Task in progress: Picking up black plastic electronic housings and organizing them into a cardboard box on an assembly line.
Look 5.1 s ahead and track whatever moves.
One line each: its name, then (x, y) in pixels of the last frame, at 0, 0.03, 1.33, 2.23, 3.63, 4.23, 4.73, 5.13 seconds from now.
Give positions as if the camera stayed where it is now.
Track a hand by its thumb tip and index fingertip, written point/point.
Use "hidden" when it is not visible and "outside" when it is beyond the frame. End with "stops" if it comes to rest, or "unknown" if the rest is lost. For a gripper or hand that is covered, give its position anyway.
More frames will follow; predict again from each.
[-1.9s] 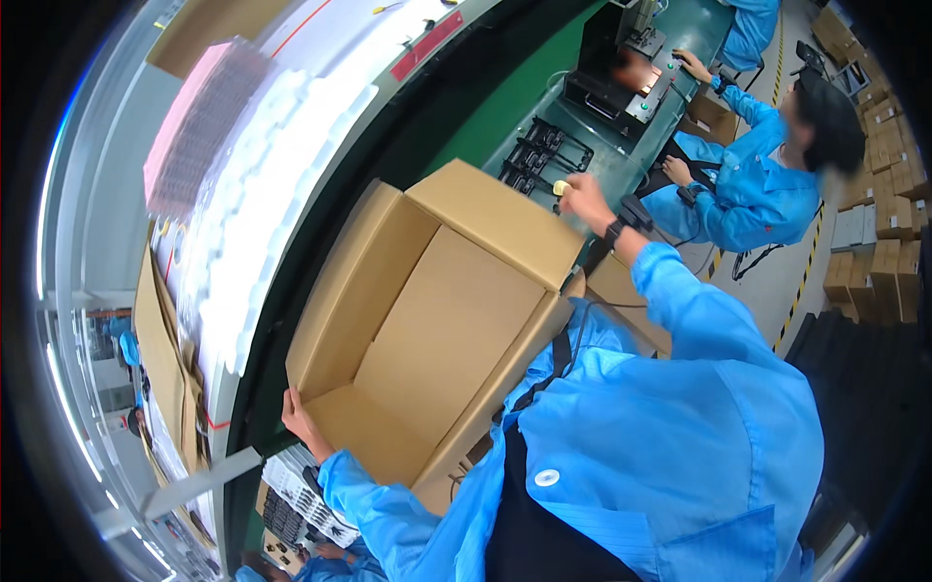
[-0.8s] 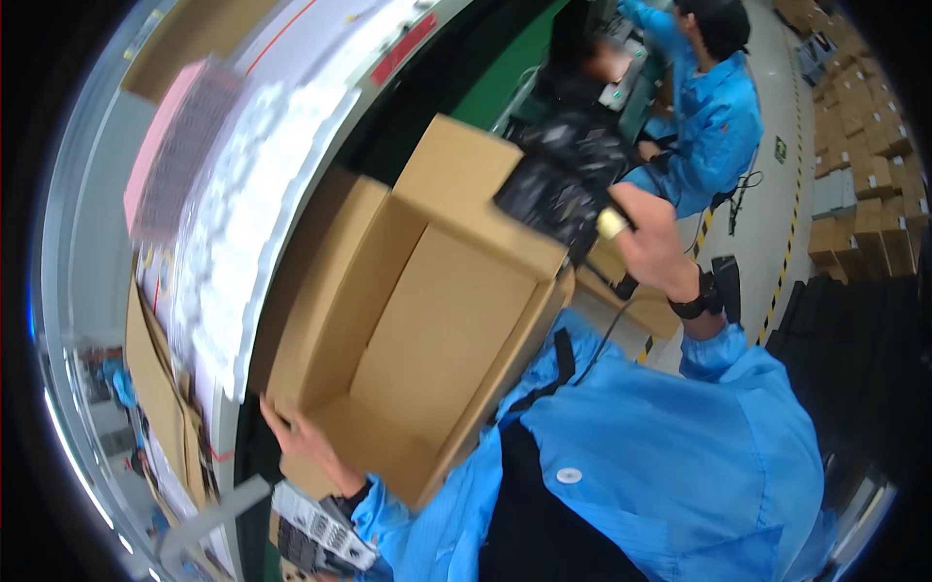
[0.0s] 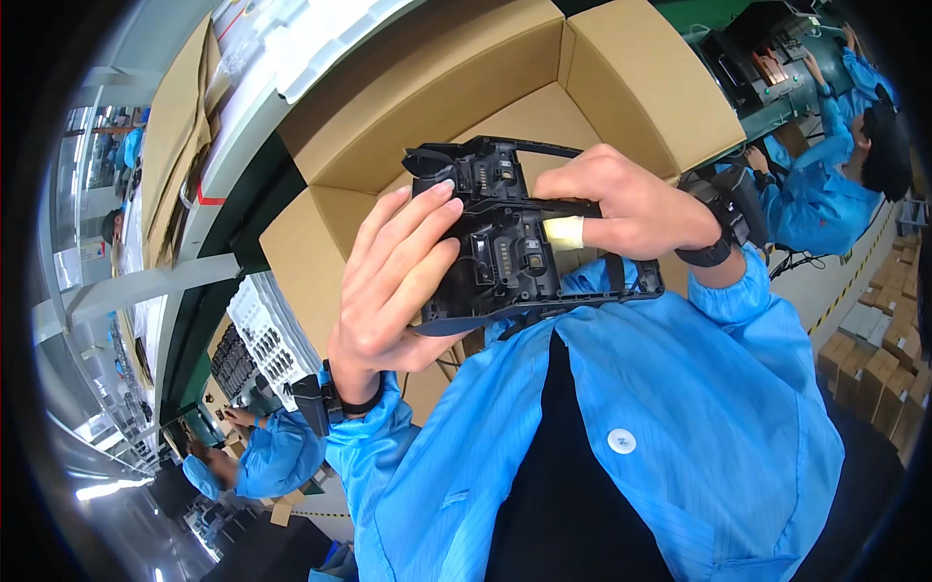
black plastic housing: (524, 274) (523, 274) (500, 304) (510, 313) (407, 207) (407, 195) (407, 179) (407, 179)
black plastic housing: (502, 175) (501, 176) (468, 195) (473, 208) (611, 171) (558, 237) (521, 260) (519, 260)
left hand: (476, 307)/(452, 243) (475, 308)/(450, 245) (440, 328)/(422, 280) (441, 325)/(438, 286) (384, 193)/(380, 173) (538, 381)/(438, 141) (572, 322)/(446, 231) (544, 313)/(460, 239)
right hand: (561, 235)/(540, 208) (558, 238)/(540, 210) (545, 264)/(532, 238) (546, 282)/(537, 249) (639, 248)/(645, 242) (636, 311)/(644, 286) (721, 321)/(735, 303) (676, 351)/(713, 331)

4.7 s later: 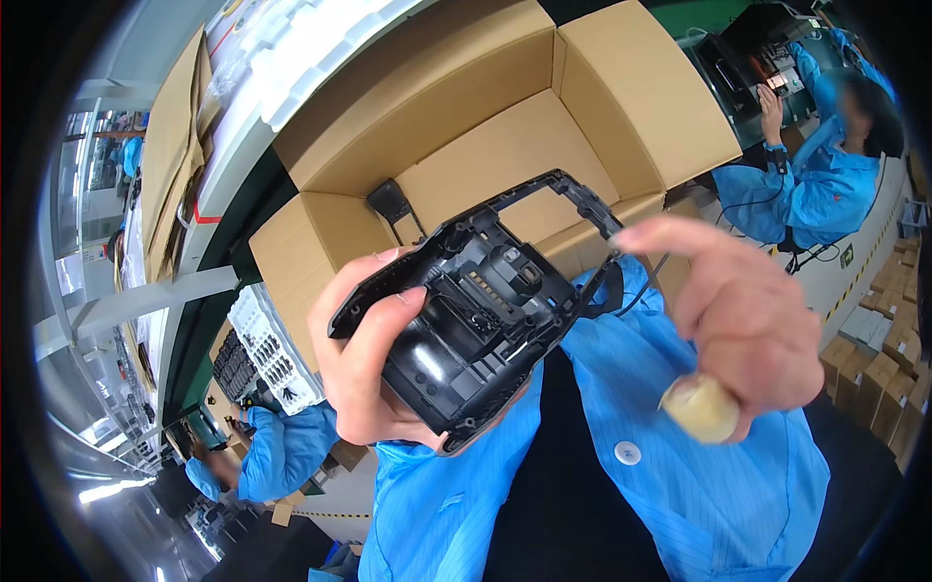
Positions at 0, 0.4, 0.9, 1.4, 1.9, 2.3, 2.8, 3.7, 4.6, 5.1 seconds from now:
black plastic housing: (481, 306) (480, 302) (479, 294) (463, 300) (475, 191) (433, 196) (407, 188) (412, 194) stops
black plastic housing: hidden hidden hidden hidden hidden hidden hidden hidden (642, 117) (753, 150)
black plastic housing: hidden hidden hidden hidden hidden hidden hidden (680, 87) (671, 115) (768, 141)
left hand: (534, 359)/(407, 279) (511, 347)/(417, 291) (521, 329)/(432, 306) (499, 340)/(382, 292) (444, 215)/(423, 193) (422, 180)/(413, 178) (443, 210)/(439, 201) (626, 173)/(618, 174) (610, 188)/(605, 196) (588, 189)/(585, 183)
right hand: (676, 374)/(698, 350) (624, 403)/(674, 376) (610, 394)/(662, 376) (634, 336)/(663, 298) (536, 221)/(531, 214) (677, 209)/(670, 190) (734, 203)/(728, 196) (701, 135)/(694, 134) (650, 136)/(658, 138) (744, 183)/(736, 185)

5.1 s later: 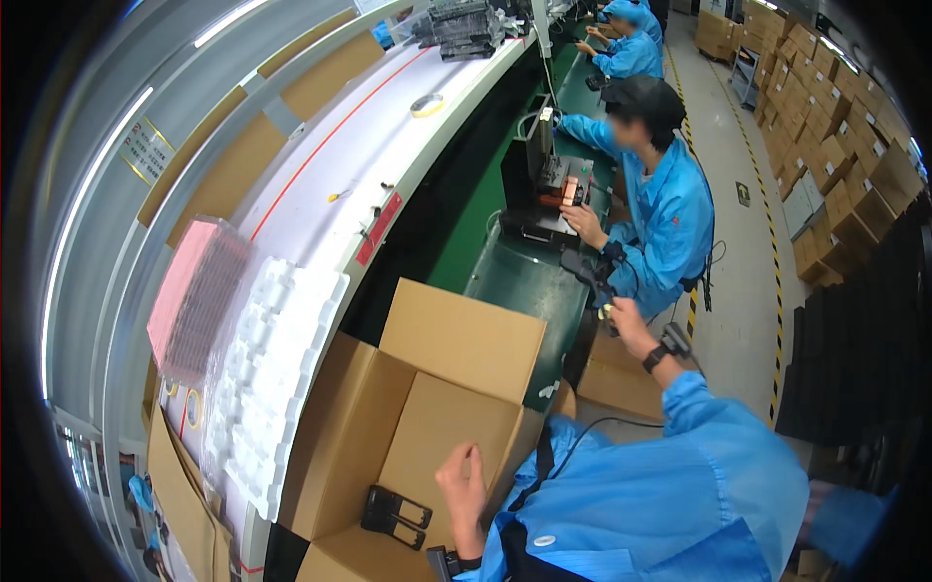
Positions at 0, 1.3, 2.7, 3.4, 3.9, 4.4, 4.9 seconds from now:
black plastic housing: (590, 279) (428, 568) outside outside (458, 581) (461, 536) (417, 485)
black plastic housing: (590, 266) (386, 534) (384, 557) (392, 560) (408, 544) (439, 445) (508, 367)
left hand: (480, 451)/(477, 445) outside/(389, 581) outside outside outside (437, 572)/(425, 559) (396, 482)/(388, 468)
right hand: (603, 311)/(599, 318) (457, 546)/(444, 530) (459, 581)/(447, 564) outside/(451, 572) (477, 561)/(474, 543) (491, 471)/(490, 466) (555, 403)/(547, 401)

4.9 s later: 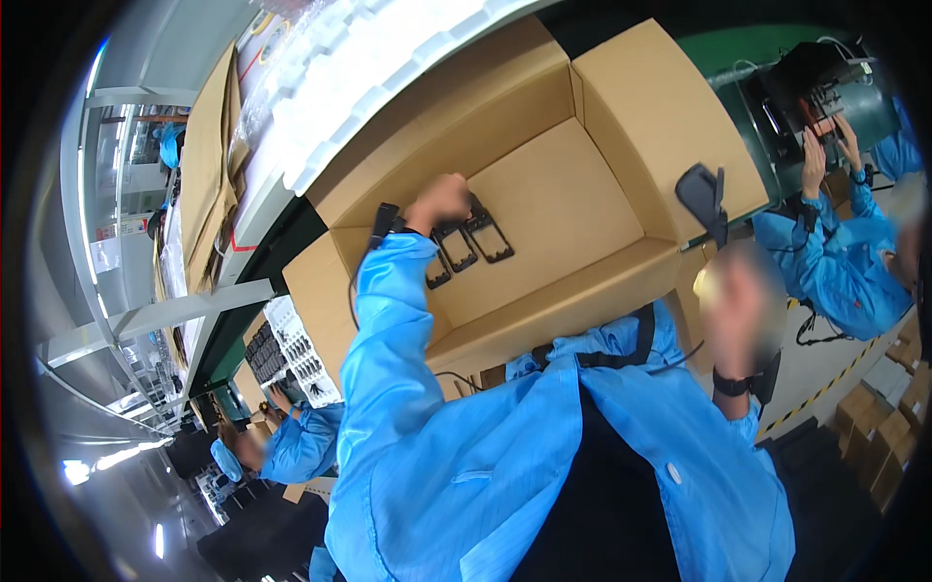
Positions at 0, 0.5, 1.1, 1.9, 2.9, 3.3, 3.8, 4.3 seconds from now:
black plastic housing: (484, 230) (475, 227) (470, 209) stops
black plastic housing: (708, 207) (623, 245) (517, 321) (514, 208) (506, 202) stops
black plastic housing: hidden hidden hidden hidden hidden hidden (597, 310) (514, 377)
left hand: (465, 214)/(465, 194) (470, 201)/(467, 180) (506, 367)/(484, 315) (488, 225)/(477, 201) (593, 281)/(586, 271) (593, 306)/(582, 294) (563, 390)/(574, 324) (492, 412)/(474, 380)
right hand: (710, 282)/(705, 273) (651, 311)/(660, 301) (583, 370)/(589, 350) (621, 250)/(624, 230) (714, 186)/(719, 174) (727, 206)/(730, 201) (654, 361)/(641, 341) (577, 414)/(558, 400)

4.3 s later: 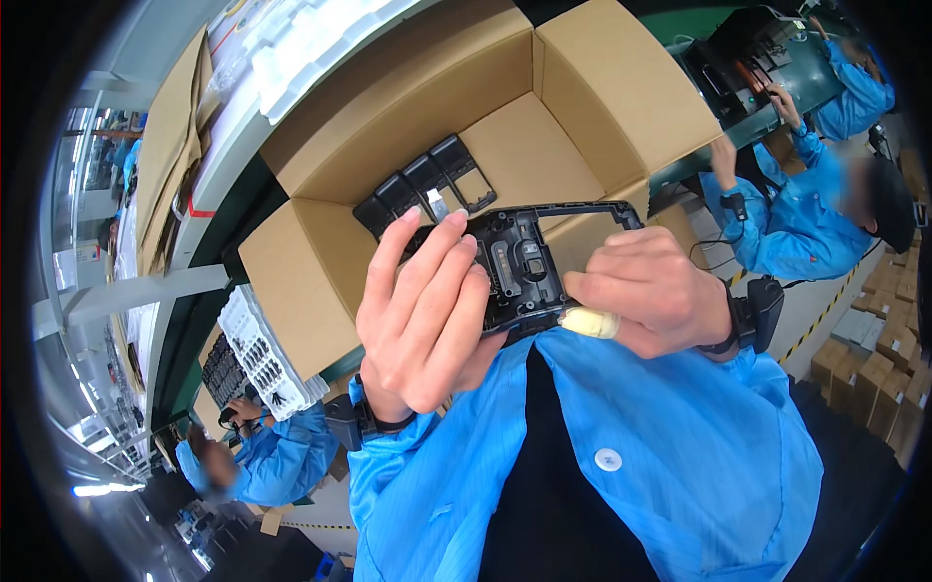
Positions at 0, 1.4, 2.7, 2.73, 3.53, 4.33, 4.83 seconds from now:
black plastic housing: (517, 269) (500, 290) (532, 159) (525, 152) (486, 164) (492, 151) (492, 151)
black plastic housing: hidden hidden hidden hidden (655, 126) (555, 233) (471, 319)
left hand: (494, 324)/(475, 269) (478, 326)/(454, 317) (506, 172)/(491, 148) (499, 161)/(487, 139) (465, 149)/(463, 124) (530, 335)/(506, 244) (462, 360)/(444, 305)
right hand: (590, 312)/(570, 287) (575, 334)/(533, 318) (627, 185)/(619, 164) (647, 184)/(640, 163) (657, 157)/(658, 154) (621, 287)/(632, 272) (574, 337)/(577, 325)

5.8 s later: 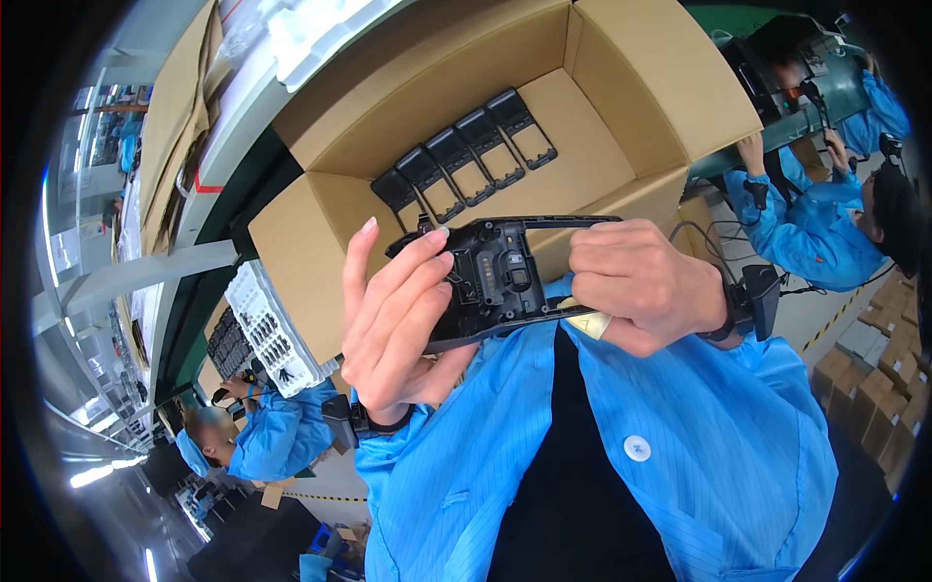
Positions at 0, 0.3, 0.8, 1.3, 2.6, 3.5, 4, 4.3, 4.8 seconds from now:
black plastic housing: (498, 276) (524, 260) (603, 186) (547, 116) stops
black plastic housing: hidden hidden hidden (699, 89) (803, 120) (542, 261) (502, 285) (507, 292) (537, 275)
left hand: (475, 318)/(445, 289) (494, 296)/(470, 266) (578, 176)/(562, 160) (526, 100)/(523, 83) (557, 227)/(559, 214) (480, 269)/(496, 233) (483, 302)/(473, 254) (493, 308)/(476, 262) (509, 306)/(483, 266)
right hand: (602, 310)/(612, 298) (630, 288)/(637, 275) (674, 215)/(686, 202) (750, 200)/(746, 193) (787, 168)/(797, 169) (610, 318)/(628, 313) (602, 307)/(622, 311) (599, 301)/(635, 307) (614, 296)/(650, 302)

